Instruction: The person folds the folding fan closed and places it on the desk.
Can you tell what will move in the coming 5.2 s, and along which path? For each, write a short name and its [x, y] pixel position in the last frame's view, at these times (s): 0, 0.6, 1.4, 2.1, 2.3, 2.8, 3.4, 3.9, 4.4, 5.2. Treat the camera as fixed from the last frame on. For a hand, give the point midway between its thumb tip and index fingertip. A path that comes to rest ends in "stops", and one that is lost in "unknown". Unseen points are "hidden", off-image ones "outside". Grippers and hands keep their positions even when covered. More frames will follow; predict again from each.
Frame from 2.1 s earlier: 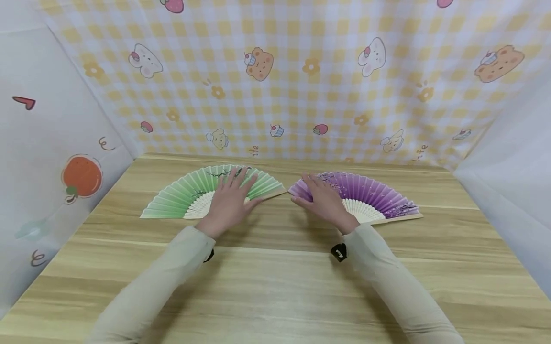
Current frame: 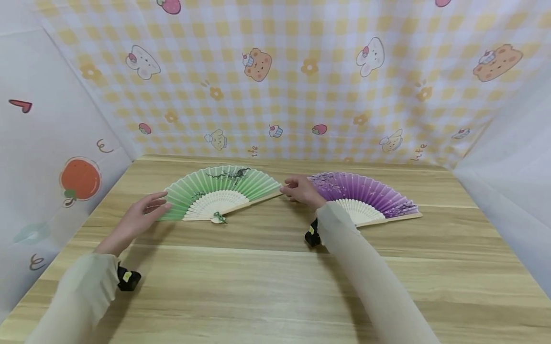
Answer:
left hand: [161, 199] [150, 206] [143, 208] [142, 209] stops

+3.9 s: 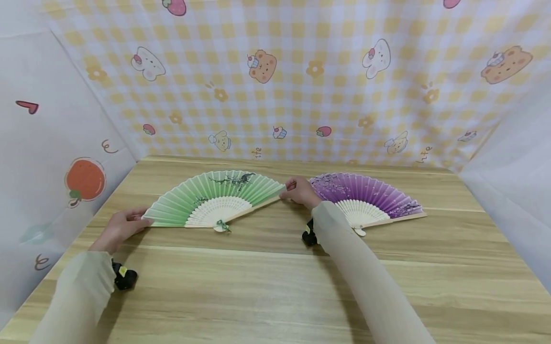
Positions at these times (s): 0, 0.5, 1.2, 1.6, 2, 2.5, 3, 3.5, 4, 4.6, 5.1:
green folding fan: [217, 197] [217, 197] [216, 197] [218, 197] [219, 197] [223, 196] [230, 195] [237, 194] [244, 195] [251, 196] [266, 190]
right hand: [280, 192] [279, 191] [279, 191] [279, 189] [280, 190] [285, 190] [292, 187] [301, 189] [310, 189] [320, 191] [338, 188]

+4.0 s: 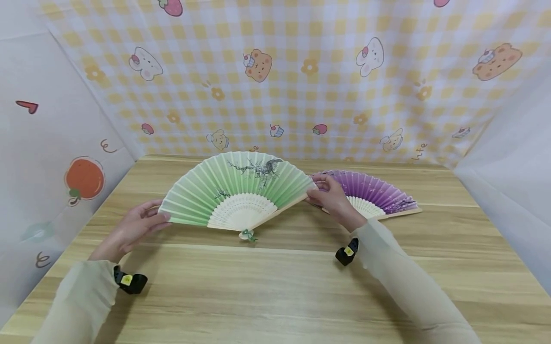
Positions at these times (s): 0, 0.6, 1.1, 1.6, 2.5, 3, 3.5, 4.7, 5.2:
green folding fan: [241, 192] [248, 193] [263, 187] [273, 182] [286, 183] stops
left hand: [165, 209] [170, 208] [182, 205] [193, 201] [205, 198] [206, 200] [205, 198] [197, 191] [199, 191]
right hand: [306, 186] [316, 188] [333, 184] [346, 183] [364, 189] stops

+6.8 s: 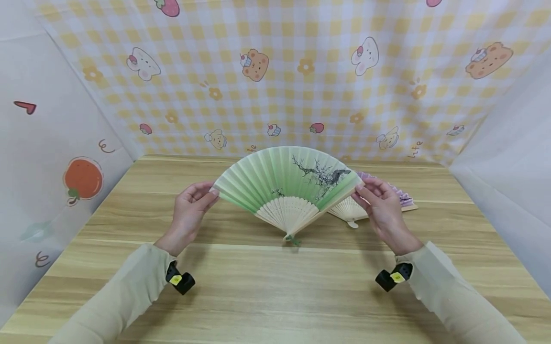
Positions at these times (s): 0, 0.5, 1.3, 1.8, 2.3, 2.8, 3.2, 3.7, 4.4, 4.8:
green folding fan: [288, 194] [288, 197] [289, 203] [290, 206] [290, 209] [290, 211] [291, 211] [288, 212] stops
left hand: [211, 188] [214, 186] [221, 186] [224, 187] [227, 187] [231, 186] [234, 185] [234, 185] [239, 184] [241, 183]
right hand: [359, 183] [356, 184] [353, 187] [352, 188] [349, 188] [344, 187] [343, 186] [340, 186] [333, 184] [331, 184]

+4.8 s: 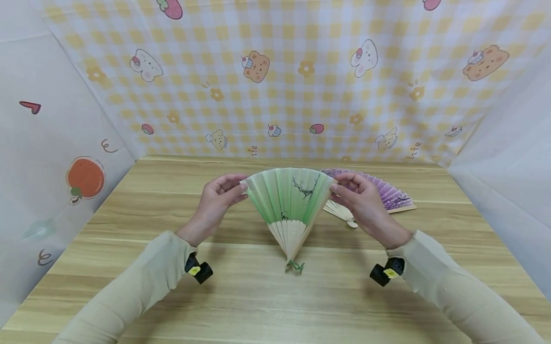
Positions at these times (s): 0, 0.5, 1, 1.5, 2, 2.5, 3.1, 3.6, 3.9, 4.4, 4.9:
green folding fan: [288, 215] [288, 217] [288, 218] [283, 220] [282, 223] [281, 224] stops
left hand: [242, 182] [245, 183] [246, 183] [249, 184] [251, 184] [253, 184] [257, 185] [258, 185] [261, 185] stops
right hand: [331, 184] [327, 184] [325, 183] [318, 187] [315, 188] [312, 189] [309, 190] [307, 191] stops

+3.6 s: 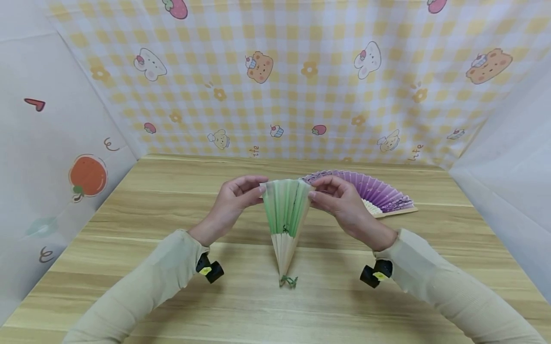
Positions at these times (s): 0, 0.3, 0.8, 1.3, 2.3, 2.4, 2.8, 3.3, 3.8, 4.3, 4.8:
right hand: [310, 192] [308, 192] [306, 192] [305, 191] [307, 190] [307, 190] [306, 188] [305, 191] [302, 194] [299, 195] [297, 195]

